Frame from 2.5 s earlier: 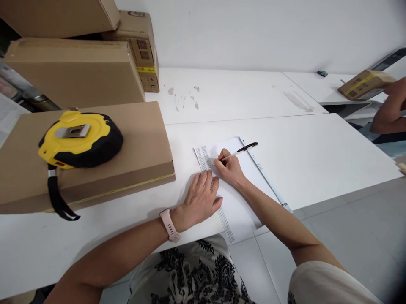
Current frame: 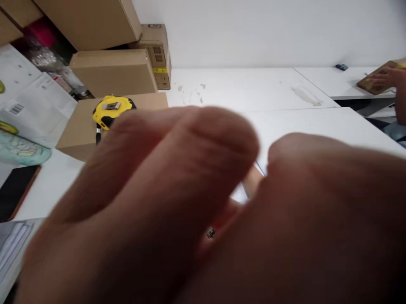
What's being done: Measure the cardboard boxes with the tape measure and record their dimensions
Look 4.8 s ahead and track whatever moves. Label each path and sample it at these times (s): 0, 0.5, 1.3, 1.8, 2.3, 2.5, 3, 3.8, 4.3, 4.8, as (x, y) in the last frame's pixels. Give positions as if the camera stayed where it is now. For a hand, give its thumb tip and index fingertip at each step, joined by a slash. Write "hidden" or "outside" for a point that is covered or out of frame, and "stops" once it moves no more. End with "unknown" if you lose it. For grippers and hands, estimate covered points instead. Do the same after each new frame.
yellow and black tape measure: (114, 110) (114, 110) (118, 112) (112, 123) (96, 138) (83, 120) (9, 115) (16, 119) (17, 119) (13, 120)
black and clear pen: hidden hidden (220, 150) (199, 140) stops

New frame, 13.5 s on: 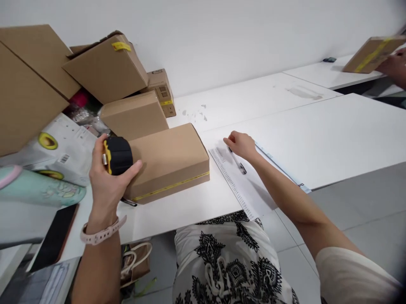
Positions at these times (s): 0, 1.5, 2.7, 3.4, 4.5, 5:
yellow and black tape measure: (118, 155) (137, 149) stops
black and clear pen: (236, 158) (242, 149) (244, 149) stops
left hand: (144, 162)/(108, 136) (244, 187)/(235, 170) stops
right hand: (225, 139)/(228, 144) (223, 154)/(228, 155) (225, 158)/(231, 159) stops

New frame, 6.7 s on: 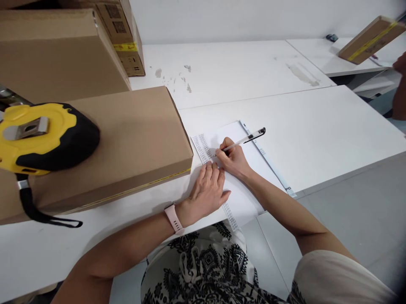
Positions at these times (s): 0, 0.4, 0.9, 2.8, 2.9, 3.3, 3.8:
yellow and black tape measure: (48, 138) (48, 138) (48, 138) (100, 269) (119, 235) (144, 229) (29, 243)
right hand: (217, 152)/(222, 154) (216, 152)/(223, 153) (221, 143)/(222, 143) unknown

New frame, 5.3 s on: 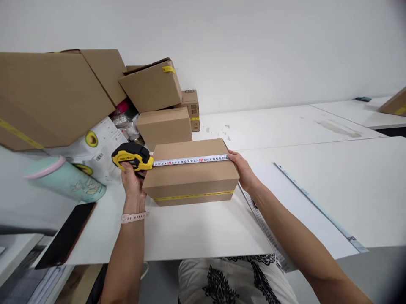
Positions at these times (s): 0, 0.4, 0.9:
yellow and black tape measure: (133, 157) (126, 159) (125, 161)
left hand: (123, 160)/(137, 154) (106, 165)/(133, 154) (107, 164)/(135, 157)

